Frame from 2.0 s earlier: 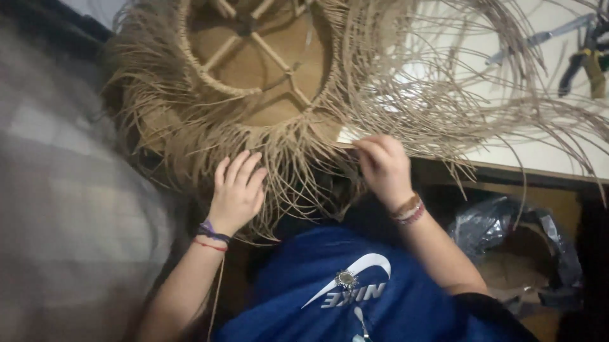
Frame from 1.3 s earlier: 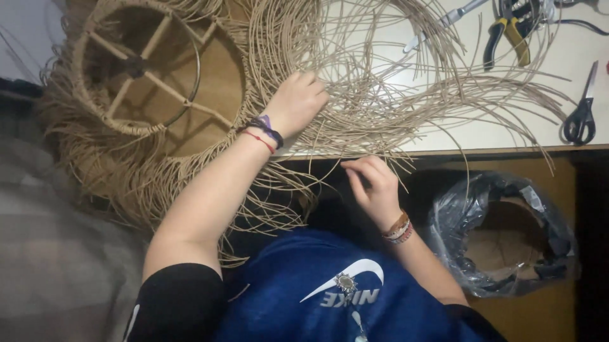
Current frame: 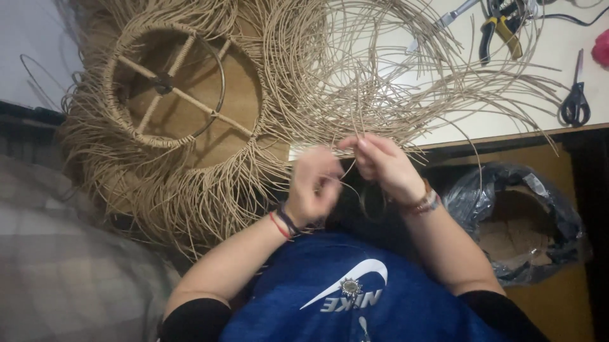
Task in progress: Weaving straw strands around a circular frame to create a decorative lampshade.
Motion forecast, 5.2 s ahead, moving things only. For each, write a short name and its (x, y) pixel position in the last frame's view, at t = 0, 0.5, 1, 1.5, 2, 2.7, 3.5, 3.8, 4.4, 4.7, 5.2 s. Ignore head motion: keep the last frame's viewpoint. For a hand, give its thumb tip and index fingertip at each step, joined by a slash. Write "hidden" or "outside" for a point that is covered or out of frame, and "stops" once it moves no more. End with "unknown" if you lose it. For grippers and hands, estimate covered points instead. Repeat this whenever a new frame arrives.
thin tan straw strand: (356, 160) (346, 175) (340, 189) (329, 208) (323, 222) (330, 191) (297, 188) (327, 200) (311, 187) (296, 180) (224, 156)
left hand: (342, 177)/(346, 173) (284, 95)/(299, 106) (355, 194)/(360, 195) (328, 173)/(359, 161) (339, 173)/(363, 173) (298, 148)/(331, 146) (237, 192)/(250, 194) (315, 216)/(312, 171) (263, 186)/(277, 177) (241, 199)/(254, 189) (220, 198)/(211, 177)
right hand: (361, 141)/(341, 143) (375, 202)/(381, 218) (334, 150)/(317, 150) (306, 207)/(331, 229) (312, 204)/(332, 219) (339, 185)/(336, 201) (371, 194)/(374, 201) (340, 202)/(342, 202) (364, 201)/(365, 205) (357, 178)/(359, 175) (268, 127)/(261, 128)

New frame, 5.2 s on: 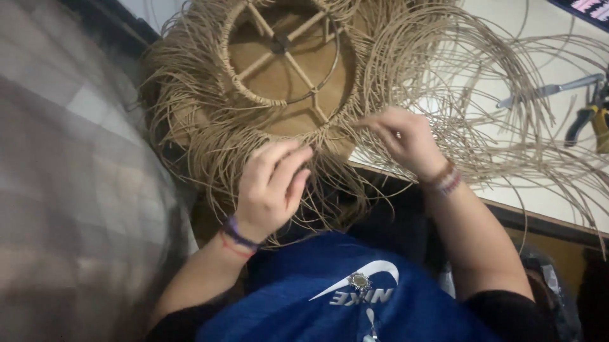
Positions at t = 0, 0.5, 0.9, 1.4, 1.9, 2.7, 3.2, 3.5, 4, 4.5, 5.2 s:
thin tan straw strand: (322, 133) (290, 105) (309, 110) (299, 110) (263, 130) (289, 104) (287, 91) (300, 141) (311, 165) (247, 123) hidden
left hand: (311, 170)/(312, 147) (308, 122)/(298, 126) (315, 139)/(315, 142) (273, 89)/(283, 80) (225, 101)/(204, 93) (242, 38)/(244, 72) (243, 10)/(248, 46) (305, 157)/(309, 179) (288, 155)/(275, 169) (242, 164)/(233, 162) (422, 126)/(426, 117)
right hand: (365, 123)/(357, 121) (298, 104)/(301, 98) (325, 146)/(316, 134) (317, 130)/(316, 129) (313, 126)/(310, 129) (308, 128)/(307, 138) (311, 137)/(310, 147) (304, 179)/(304, 179) (289, 105)/(287, 98) (286, 104)/(277, 90) (425, 196)/(421, 194)

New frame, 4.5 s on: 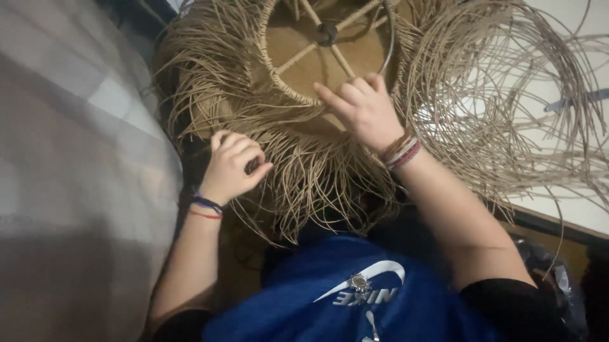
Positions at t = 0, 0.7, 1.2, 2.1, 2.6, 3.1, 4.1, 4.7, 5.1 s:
thin tan straw strand: hidden hidden (473, 131) (506, 153) (478, 201) (452, 215) (440, 216) (449, 202) (447, 202)
left hand: (270, 165)/(260, 163) (467, 132)/(472, 123) (457, 145)/(460, 138) (459, 139)/(446, 126) (460, 147)/(470, 157) (451, 168)/(469, 174) (423, 159)/(439, 168) (462, 189)/(485, 191) (466, 192)/(480, 202)
right hand: (325, 105)/(316, 88) (467, 209)/(462, 206) (473, 200)/(470, 201) (543, 171)/(526, 161) (483, 220)/(468, 223) (466, 240)/(456, 247) (498, 183)/(458, 207) (452, 195)/(443, 196) (449, 199)/(437, 203)

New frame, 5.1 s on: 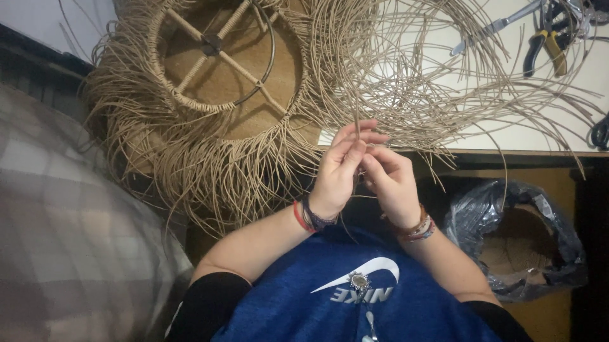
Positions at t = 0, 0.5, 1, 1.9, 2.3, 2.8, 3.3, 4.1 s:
thin tan straw strand: (360, 157) (368, 202) (346, 174) (346, 172) (326, 160) (284, 117) (250, 99) (262, 103)
left hand: (364, 141)/(382, 146) (377, 176)/(392, 155) (298, 194)/(300, 155) (285, 162)/(277, 173) (271, 166)/(275, 162) (277, 151)/(286, 138) (271, 117)/(270, 116) (224, 90)/(248, 97)
right hand: (366, 154)/(358, 161) (369, 175)/(375, 176) (396, 180)/(394, 180) (426, 187)/(428, 192) (400, 163)/(404, 163) (313, 89)/(303, 77) (265, 97)/(255, 62) (279, 122)/(278, 119)

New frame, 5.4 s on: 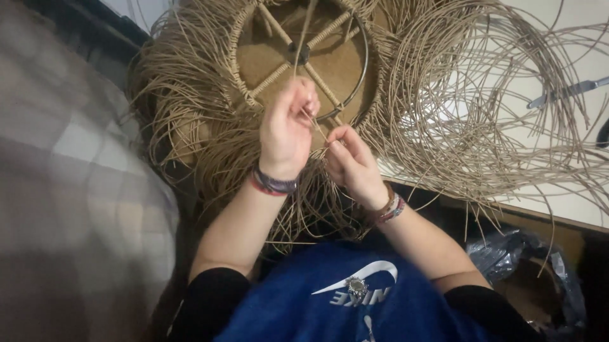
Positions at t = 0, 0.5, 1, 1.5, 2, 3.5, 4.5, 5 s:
thin tan straw strand: (312, 119) (312, 119) (313, 150) (353, 190) hidden hidden hidden hidden
thin tan straw strand: hidden hidden hidden hidden hidden (476, 168) (462, 213) (445, 218)
left hand: (292, 84)/(299, 111) (261, 40)/(264, 69) (331, 174)/(332, 192) (304, 170)/(293, 183) (268, 193)/(259, 195) (411, 133)/(423, 131) (469, 234)/(463, 239) (409, 138)/(426, 153)
right hand: (335, 142)/(329, 139) (334, 156)/(336, 160) (329, 174)/(323, 163) (308, 125)/(303, 114) (350, 174)/(345, 154) (505, 187)/(485, 194) (497, 170)/(488, 145) (458, 233)/(444, 236)

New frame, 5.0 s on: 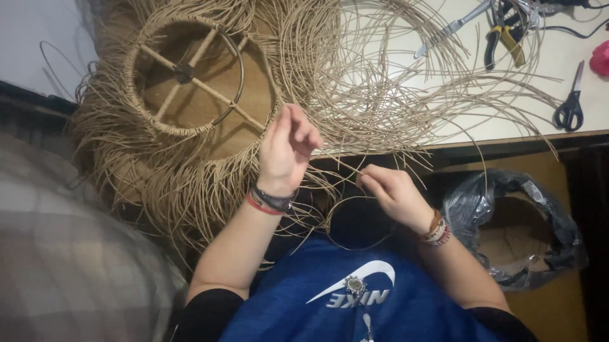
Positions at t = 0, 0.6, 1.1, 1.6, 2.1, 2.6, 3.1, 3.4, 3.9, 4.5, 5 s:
thin tan straw strand: (343, 165) (325, 178) (326, 174) (329, 175) (321, 174) (335, 184) (315, 176) (306, 159) (336, 158) (221, 124) (224, 125)
left hand: (282, 108)/(300, 114) (321, 150)/(333, 154) (309, 145)/(326, 149) (303, 155)/(302, 164) (279, 179)/(291, 173) (327, 191)/(329, 181) (268, 170)/(274, 166) (261, 163)/(269, 159) (290, 196)/(306, 172) (245, 165)/(233, 148) (257, 143)/(252, 148)
right hand: (362, 175)/(357, 184) (336, 174)/(323, 181) (336, 179)/(324, 182) (343, 177)/(339, 187) (365, 173)/(364, 179) (343, 183)/(355, 189) (367, 184)/(369, 187) (363, 162)/(371, 160) (373, 129)/(369, 131) (224, 111)/(226, 108) (226, 119)/(238, 123)

